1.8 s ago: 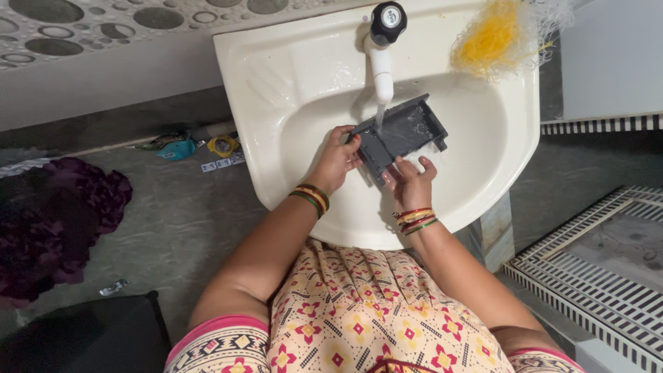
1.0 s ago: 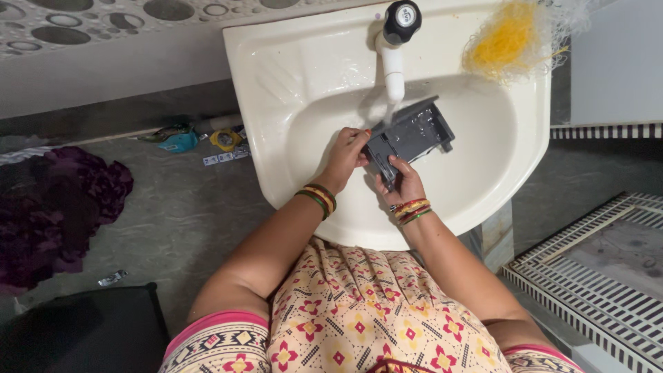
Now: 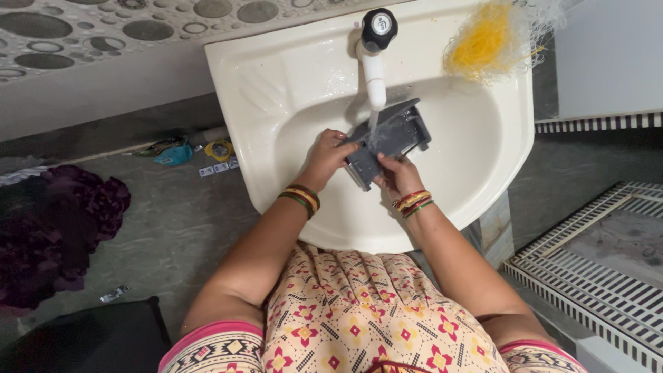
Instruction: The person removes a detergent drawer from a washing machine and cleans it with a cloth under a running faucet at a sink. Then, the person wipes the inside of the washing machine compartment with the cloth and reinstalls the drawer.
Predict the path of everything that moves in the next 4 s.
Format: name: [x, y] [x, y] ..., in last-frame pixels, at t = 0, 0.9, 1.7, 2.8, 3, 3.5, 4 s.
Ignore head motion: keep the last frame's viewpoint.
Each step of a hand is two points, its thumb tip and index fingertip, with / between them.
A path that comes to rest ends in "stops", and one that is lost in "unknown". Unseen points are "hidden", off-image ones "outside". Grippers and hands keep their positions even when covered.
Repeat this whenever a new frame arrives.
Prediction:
dark gray plastic detergent drawer: [385, 142] [357, 160] [357, 165] [377, 162] [361, 162] [359, 160] [373, 154]
left hand: [356, 143]/[346, 137] [342, 176]/[336, 176] [344, 187]/[335, 176] [376, 149]/[361, 138] [358, 146]/[347, 135] [351, 149]/[338, 131] [372, 145]/[351, 106]
right hand: [382, 155]/[382, 153] [388, 138]/[377, 131] [385, 136]/[377, 131] [393, 127]/[402, 114] [374, 126]/[378, 115] [370, 125]/[367, 115] [385, 127]/[374, 105]

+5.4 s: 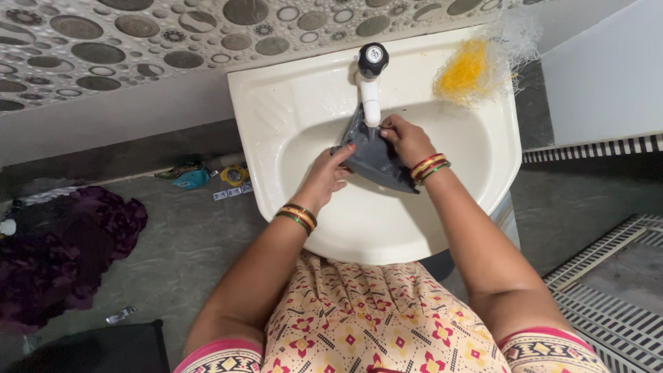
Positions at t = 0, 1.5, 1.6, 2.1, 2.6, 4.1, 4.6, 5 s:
dark gray plastic detergent drawer: [376, 155] [348, 169] [352, 168] [360, 186] [379, 196] [394, 178] [375, 185] [401, 164]
left hand: [351, 150]/[348, 148] [311, 179]/[310, 167] [314, 179]/[315, 167] [340, 202]/[349, 198] [359, 215]/[367, 216] [357, 191]/[348, 171] [346, 194]/[338, 175] [359, 192]/[355, 174]
right hand: [383, 134]/[386, 131] [355, 69]/[381, 47] [353, 64]/[383, 44] [364, 85]/[383, 37] [368, 78]/[366, 50] [441, 172]/[433, 152] [402, 194]/[407, 168] [418, 173]/[433, 151]

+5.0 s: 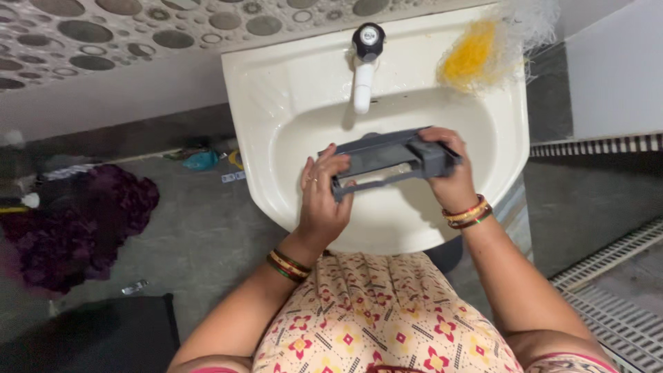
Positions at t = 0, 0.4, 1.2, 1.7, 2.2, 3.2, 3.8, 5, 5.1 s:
dark gray plastic detergent drawer: [392, 161] [369, 181] [372, 173] [252, 174] outside outside outside outside outside
left hand: [346, 188]/[342, 170] [344, 182]/[324, 165] [328, 177]/[320, 160] [219, 219]/[218, 210] outside outside outside outside outside
right hand: [411, 170]/[426, 148] [404, 185]/[411, 154] [418, 164]/[412, 152] [291, 159]/[290, 142] outside outside outside outside outside

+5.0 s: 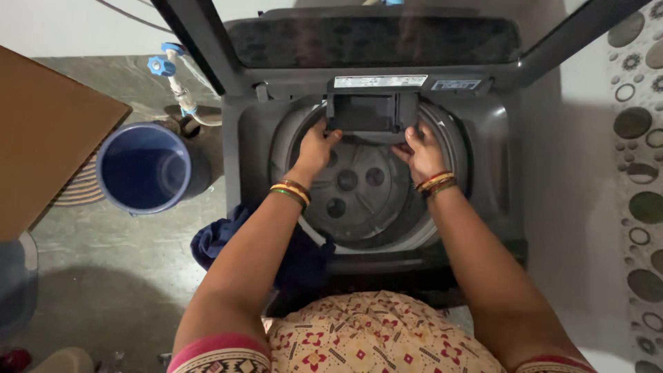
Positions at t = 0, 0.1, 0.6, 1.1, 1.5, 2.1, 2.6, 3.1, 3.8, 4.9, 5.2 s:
dark gray plastic detergent drawer: [371, 114] [371, 115] [372, 115] [373, 112] [372, 105] [371, 105] [370, 105] [369, 103] [371, 97] stops
navy blue cloth: [259, 247] [259, 247] [259, 247] [259, 247] [259, 247] [259, 247] [259, 247] [259, 247] [259, 247] [250, 232] [323, 198]
left hand: [340, 132]/[328, 119] [339, 134]/[328, 124] [340, 132]/[325, 119] [341, 132]/[325, 117] [343, 118]/[326, 106] [341, 128]/[342, 131] [340, 124]/[343, 127] [336, 118]/[342, 120] [337, 103]/[342, 112] [279, 234]/[271, 237] [301, 210]/[297, 192]
right hand: [409, 129]/[410, 119] [409, 129]/[409, 119] [413, 128]/[412, 118] [416, 128]/[418, 117] [415, 111]/[419, 103] [400, 134]/[389, 141] [397, 118]/[386, 127] [392, 114]/[393, 119] [393, 99]/[389, 109] [319, 229]/[317, 191] [337, 205]/[306, 202]

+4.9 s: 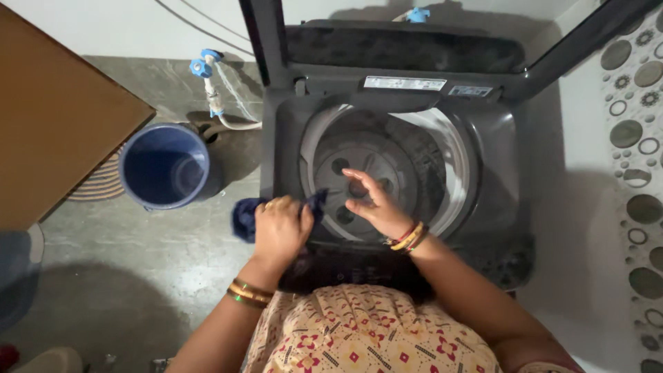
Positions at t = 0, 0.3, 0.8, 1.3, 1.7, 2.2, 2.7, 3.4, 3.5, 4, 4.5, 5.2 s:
navy blue cloth: [275, 216] [345, 187] [368, 194] [403, 182] [447, 108] [349, 123] [435, 151] [440, 170] [442, 169] [468, 108] [374, 114] [374, 119]
left hand: [310, 207]/[301, 211] [336, 181]/[334, 165] [361, 181]/[354, 173] [360, 124]/[361, 126] [328, 108]/[356, 108] [314, 124]/[336, 126] [373, 112]/[368, 112] [373, 110]/[374, 113] [372, 119]/[374, 118] [367, 136]/[363, 134] [350, 124]/[361, 131] [360, 127]/[362, 133]
right hand: [347, 204]/[346, 173] [364, 186]/[334, 183] [389, 179]/[394, 170] [401, 171]/[423, 152] [430, 102]/[460, 103] [361, 126]/[366, 115] [446, 148]/[447, 130] [452, 171]/[453, 147] [455, 172]/[456, 148] [471, 119]/[474, 94] [371, 121]/[377, 106] [371, 113]/[372, 107]

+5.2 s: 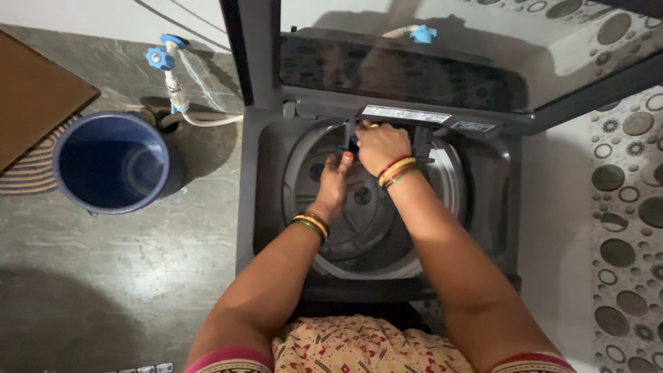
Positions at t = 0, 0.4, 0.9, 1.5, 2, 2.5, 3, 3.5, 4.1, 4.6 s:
dark gray plastic detergent drawer: [392, 140] [392, 140] [392, 142] [395, 139] [397, 139] [393, 129] stops
navy blue cloth: [363, 140] [394, 138] [427, 137] [364, 136] [401, 145] [405, 174] [396, 162] [439, 137] [403, 128] [395, 168]
left hand: [349, 153]/[349, 156] [350, 154]/[349, 156] [349, 154]/[348, 158] [353, 153]/[351, 158] [355, 152]/[353, 157] [353, 133]/[346, 133] [362, 207]/[356, 190] [168, 335]/[177, 331] [228, 366]/[233, 368] [202, 364]/[202, 367]
right hand: [364, 142]/[364, 134] [391, 154]/[392, 153] [424, 149]/[427, 135] [371, 151]/[371, 129] [410, 152]/[415, 142] [421, 156]/[420, 152] [410, 147]/[410, 146] [421, 146]/[439, 134] [397, 149]/[399, 125] [410, 154]/[406, 147]

